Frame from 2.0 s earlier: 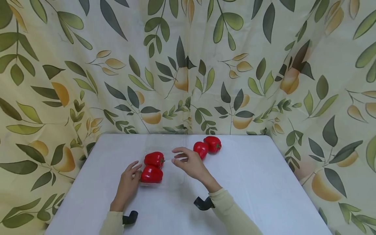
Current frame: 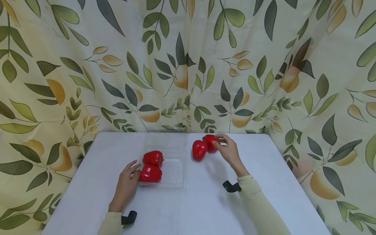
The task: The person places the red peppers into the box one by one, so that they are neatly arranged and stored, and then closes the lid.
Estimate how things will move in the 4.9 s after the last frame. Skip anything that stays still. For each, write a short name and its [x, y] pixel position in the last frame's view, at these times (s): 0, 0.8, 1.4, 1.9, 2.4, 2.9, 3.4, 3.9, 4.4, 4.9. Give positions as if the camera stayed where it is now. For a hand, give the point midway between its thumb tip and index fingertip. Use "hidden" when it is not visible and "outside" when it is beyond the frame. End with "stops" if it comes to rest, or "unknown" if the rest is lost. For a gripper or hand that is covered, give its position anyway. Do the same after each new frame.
red bell pepper: [210, 143] [210, 143] [210, 143] [210, 143] [210, 143] [212, 144] [213, 144] [216, 142] [217, 141] [218, 140]
right hand: [221, 139] [225, 138] [224, 137] [223, 137] [220, 137] [219, 140] [221, 141] [225, 139] [227, 137] [228, 137]

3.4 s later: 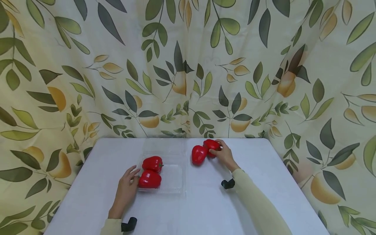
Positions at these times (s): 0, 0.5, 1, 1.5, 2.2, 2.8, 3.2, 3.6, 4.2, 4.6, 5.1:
red bell pepper: [211, 148] [215, 146] [216, 145] [217, 144] [217, 143] [212, 146] [208, 149] [205, 150] [200, 153] [195, 155] [189, 159]
right hand: [220, 145] [224, 144] [226, 142] [227, 141] [227, 141] [222, 145] [218, 148] [215, 150] [210, 152] [205, 154] [200, 157]

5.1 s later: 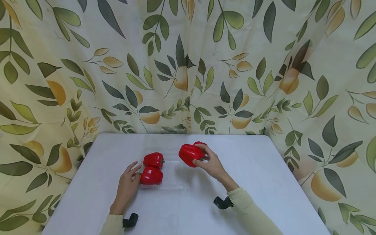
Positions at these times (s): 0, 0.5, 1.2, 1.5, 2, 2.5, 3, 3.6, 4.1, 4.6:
red bell pepper: [190, 155] [185, 158] [179, 159] [177, 160] [175, 160] stops
right hand: [201, 153] [195, 156] [190, 158] [187, 158] [184, 159] stops

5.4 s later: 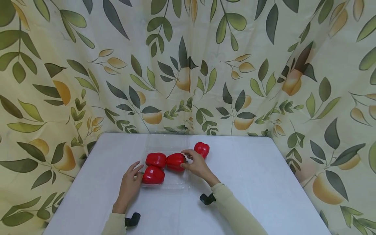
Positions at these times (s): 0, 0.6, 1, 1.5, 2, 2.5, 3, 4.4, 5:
right hand: [188, 158] [191, 153] [197, 150] [206, 148] [213, 146] [217, 145] [216, 147] [207, 150] [209, 151]

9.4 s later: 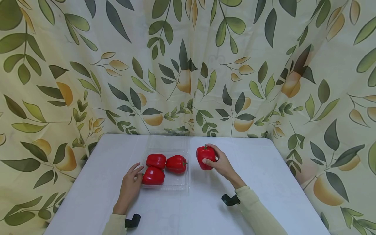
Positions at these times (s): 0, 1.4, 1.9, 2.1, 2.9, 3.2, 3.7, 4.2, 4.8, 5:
red bell pepper: [206, 157] [193, 164] [188, 166] [186, 167] [180, 171] [179, 173] [177, 175] stops
right hand: [210, 152] [197, 159] [192, 161] [190, 162] [185, 167] [182, 169] [181, 172] [180, 174] stops

